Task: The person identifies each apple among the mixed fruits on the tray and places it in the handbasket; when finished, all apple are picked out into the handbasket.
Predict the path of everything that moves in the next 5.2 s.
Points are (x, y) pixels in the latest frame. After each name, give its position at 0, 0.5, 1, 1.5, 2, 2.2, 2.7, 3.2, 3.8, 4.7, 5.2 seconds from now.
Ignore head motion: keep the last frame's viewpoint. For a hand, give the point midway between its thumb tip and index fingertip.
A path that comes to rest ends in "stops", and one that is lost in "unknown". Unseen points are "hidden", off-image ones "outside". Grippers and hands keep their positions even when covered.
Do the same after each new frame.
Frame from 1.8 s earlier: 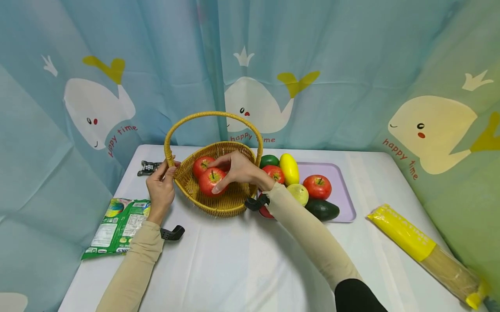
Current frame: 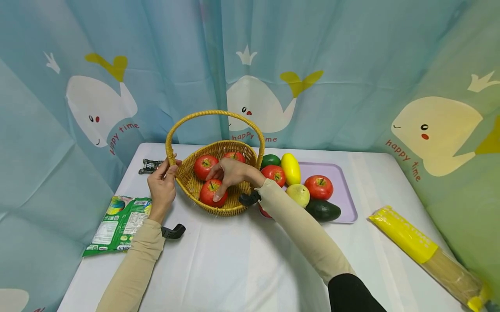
right hand: (219, 190) (221, 192) (221, 191) (235, 183) (269, 175) (284, 172) (313, 171) (325, 175) (329, 183) (329, 186) (329, 180)

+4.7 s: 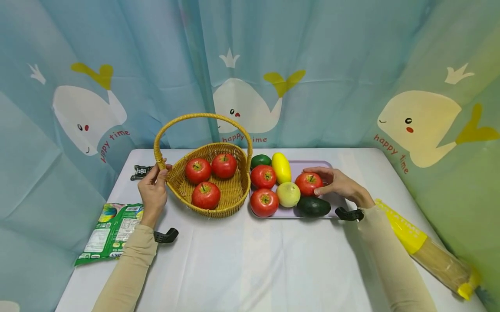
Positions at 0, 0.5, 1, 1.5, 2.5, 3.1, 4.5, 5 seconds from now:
red apple: (309, 184) (310, 180) (311, 174) (300, 170) (265, 178) (249, 181) (227, 184) (228, 184)
right hand: (319, 182) (319, 177) (318, 169) (308, 165) (275, 175) (257, 180) (232, 184) (234, 182)

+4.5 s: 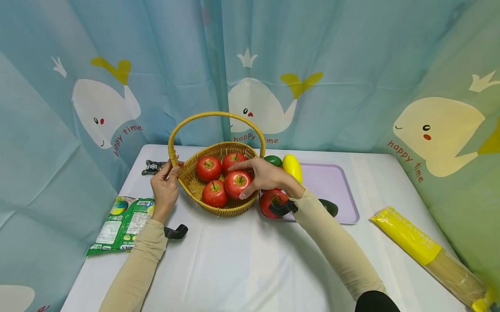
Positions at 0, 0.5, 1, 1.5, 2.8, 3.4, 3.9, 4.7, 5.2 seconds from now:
right hand: (243, 184) (245, 182) (246, 186) (243, 189) (265, 182) (278, 201) (278, 207) (280, 206) (279, 199)

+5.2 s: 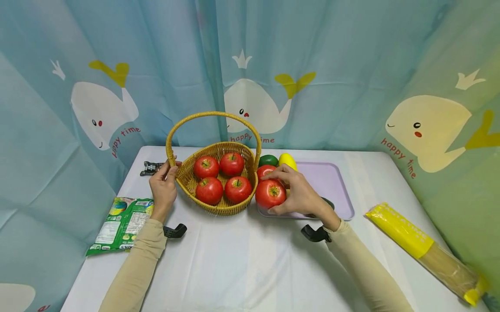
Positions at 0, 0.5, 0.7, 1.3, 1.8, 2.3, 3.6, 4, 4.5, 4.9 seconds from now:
red apple: (270, 194) (266, 185) (265, 181) (251, 173) (238, 170) (225, 169) (199, 166) (193, 169) (191, 171) (191, 172)
right hand: (275, 196) (270, 187) (267, 182) (255, 170) (242, 167) (229, 165) (201, 163) (197, 165) (194, 169) (196, 170)

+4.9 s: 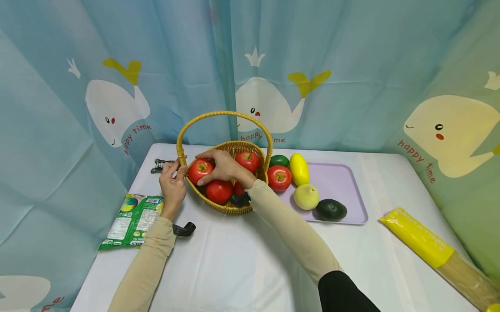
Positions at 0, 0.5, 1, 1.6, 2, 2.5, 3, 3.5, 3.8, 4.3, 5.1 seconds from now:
right hand: (206, 170) (206, 169) (207, 170) (228, 168) (260, 172) (289, 172) (294, 174) (287, 177) stops

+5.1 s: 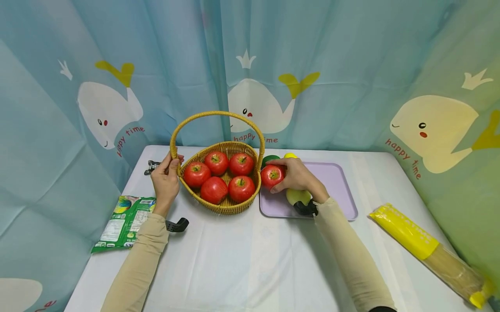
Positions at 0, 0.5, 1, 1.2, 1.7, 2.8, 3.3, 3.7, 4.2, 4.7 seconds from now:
red apple: (273, 176) (277, 173) (274, 171) (272, 168) (260, 169) (235, 165) (229, 163) stops
right hand: (278, 177) (282, 173) (280, 169) (278, 165) (268, 166) (240, 164) (234, 162) (230, 164) stops

